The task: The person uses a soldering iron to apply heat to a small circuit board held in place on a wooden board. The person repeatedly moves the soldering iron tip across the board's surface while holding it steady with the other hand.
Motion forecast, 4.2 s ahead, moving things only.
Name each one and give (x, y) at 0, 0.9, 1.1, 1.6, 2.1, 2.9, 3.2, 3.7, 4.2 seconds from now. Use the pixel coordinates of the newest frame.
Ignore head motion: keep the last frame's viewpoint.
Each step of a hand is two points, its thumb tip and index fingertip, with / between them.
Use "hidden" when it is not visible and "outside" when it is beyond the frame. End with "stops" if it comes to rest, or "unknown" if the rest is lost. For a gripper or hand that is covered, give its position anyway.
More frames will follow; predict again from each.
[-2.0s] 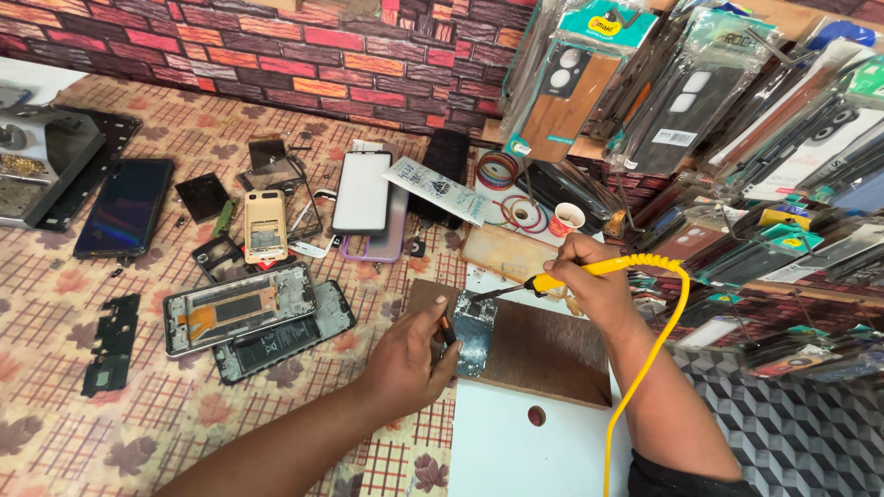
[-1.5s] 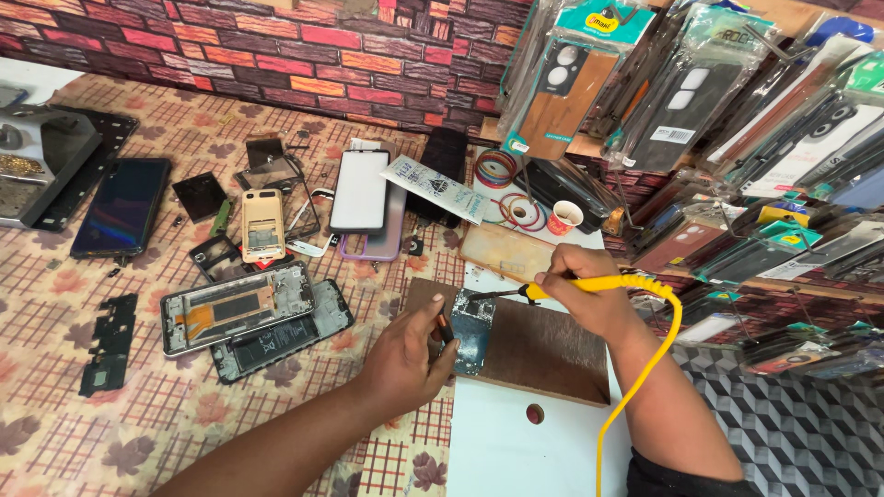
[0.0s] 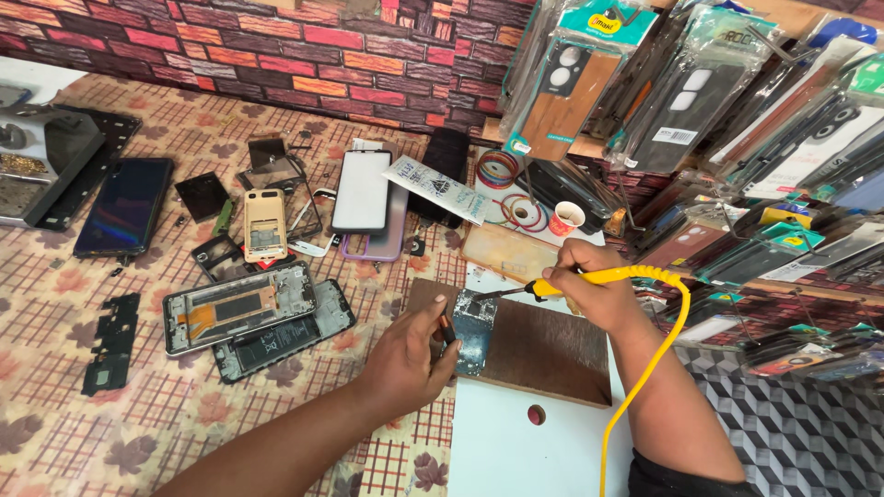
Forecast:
yellow soldering iron: (548, 286) (540, 286) (540, 287) (534, 294) (536, 289) (532, 294) (529, 297) (539, 288) (538, 292)
right hand: (550, 272)/(570, 281) (542, 271)/(560, 280) (539, 271)/(558, 280) (532, 282)/(555, 288) (537, 278)/(556, 286) (532, 281)/(551, 287) (530, 284)/(550, 290) (542, 273)/(559, 282) (539, 277)/(559, 285)

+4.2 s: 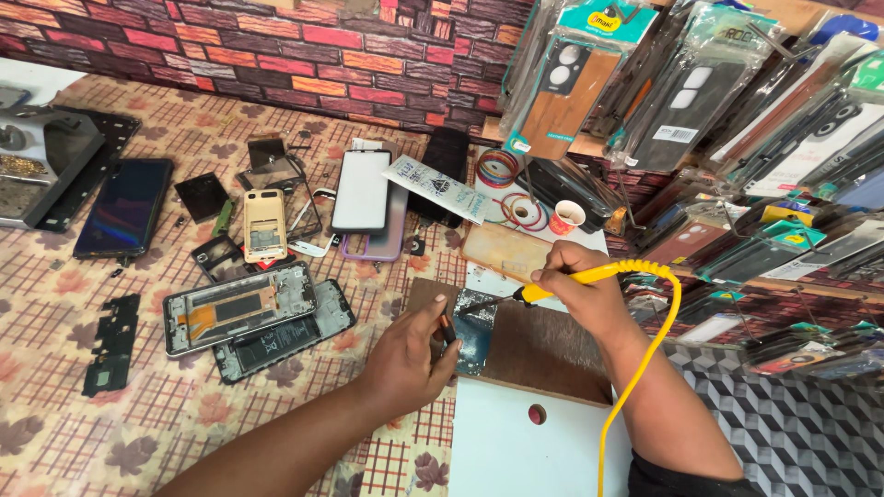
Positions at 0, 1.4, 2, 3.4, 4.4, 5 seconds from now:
yellow soldering iron: (537, 291) (531, 304) (539, 292) (533, 299) (552, 274) (546, 279)
right hand: (539, 276)/(558, 284) (528, 292)/(554, 298) (537, 278)/(558, 286) (532, 287)/(557, 293) (556, 257)/(572, 262) (550, 260)/(563, 268)

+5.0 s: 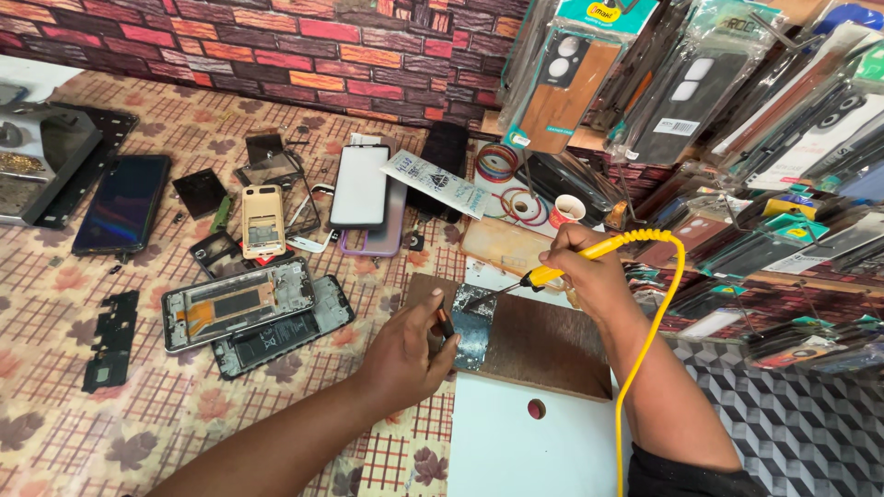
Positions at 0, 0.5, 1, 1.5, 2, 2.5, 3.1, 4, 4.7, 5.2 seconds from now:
yellow soldering iron: (546, 275) (544, 279) (541, 285) (540, 288) (531, 303) (534, 295) (539, 295) (530, 311) (555, 280) (548, 282)
right hand: (549, 256)/(563, 264) (544, 263)/(563, 272) (540, 270)/(563, 277) (539, 273)/(561, 281) (527, 291)/(552, 298) (532, 284)/(550, 291) (539, 281)/(560, 289) (523, 304)/(551, 306) (556, 264)/(572, 273) (549, 263)/(568, 273)

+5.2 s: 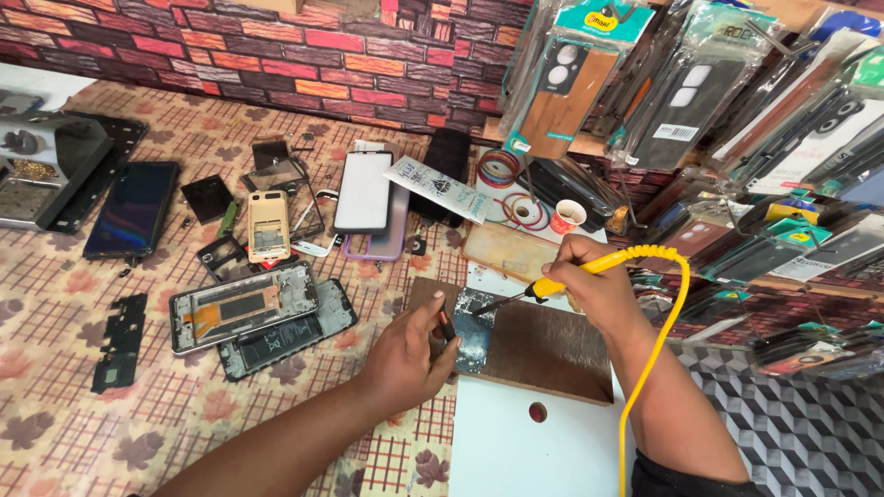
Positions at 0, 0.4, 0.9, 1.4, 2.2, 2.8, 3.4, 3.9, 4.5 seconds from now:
yellow soldering iron: (550, 286) (549, 287) (537, 308) (534, 312) (544, 307) stops
right hand: (550, 268)/(569, 277) (549, 270)/(570, 280) (533, 296)/(556, 304) (530, 303)/(554, 310) (542, 295)/(567, 303) stops

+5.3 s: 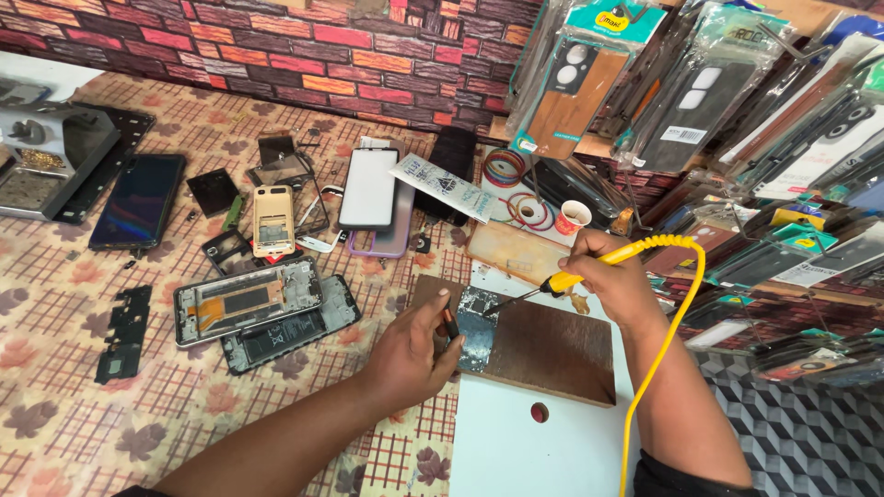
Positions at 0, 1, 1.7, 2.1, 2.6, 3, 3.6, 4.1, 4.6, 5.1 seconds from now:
yellow soldering iron: (565, 280) (564, 285) (567, 280) (568, 276) (568, 276) (579, 281) (569, 285) (562, 294) (554, 308) (566, 294)
right hand: (565, 264)/(585, 271) (565, 268)/(584, 276) (569, 262)/(584, 268) (569, 256)/(586, 263) (568, 259)/(583, 264) (586, 263)/(597, 268) (570, 269)/(585, 275) (563, 282)/(585, 290) (553, 297)/(578, 303) (568, 277)/(586, 288)

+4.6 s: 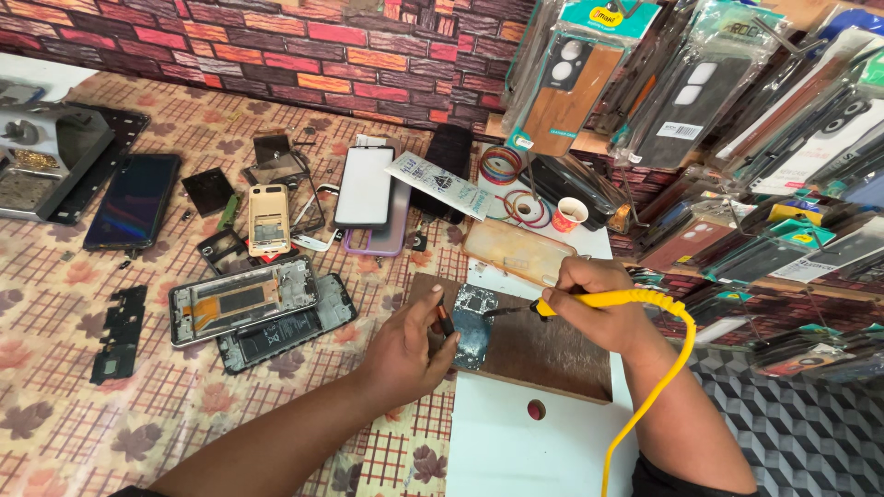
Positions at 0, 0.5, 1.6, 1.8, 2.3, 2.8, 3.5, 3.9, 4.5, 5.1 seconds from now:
yellow soldering iron: (551, 306) (563, 292) (565, 283) (564, 287) (571, 289) (566, 288) (562, 299) (562, 296) (572, 293) (565, 295)
right hand: (550, 295)/(575, 301) (566, 275)/(583, 286) (565, 265)/(584, 276) (564, 270)/(583, 279) (575, 270)/(588, 280) (570, 271)/(582, 281) (562, 284)/(583, 293) (563, 278)/(580, 289) (576, 274)/(593, 286) (568, 278)/(583, 287)

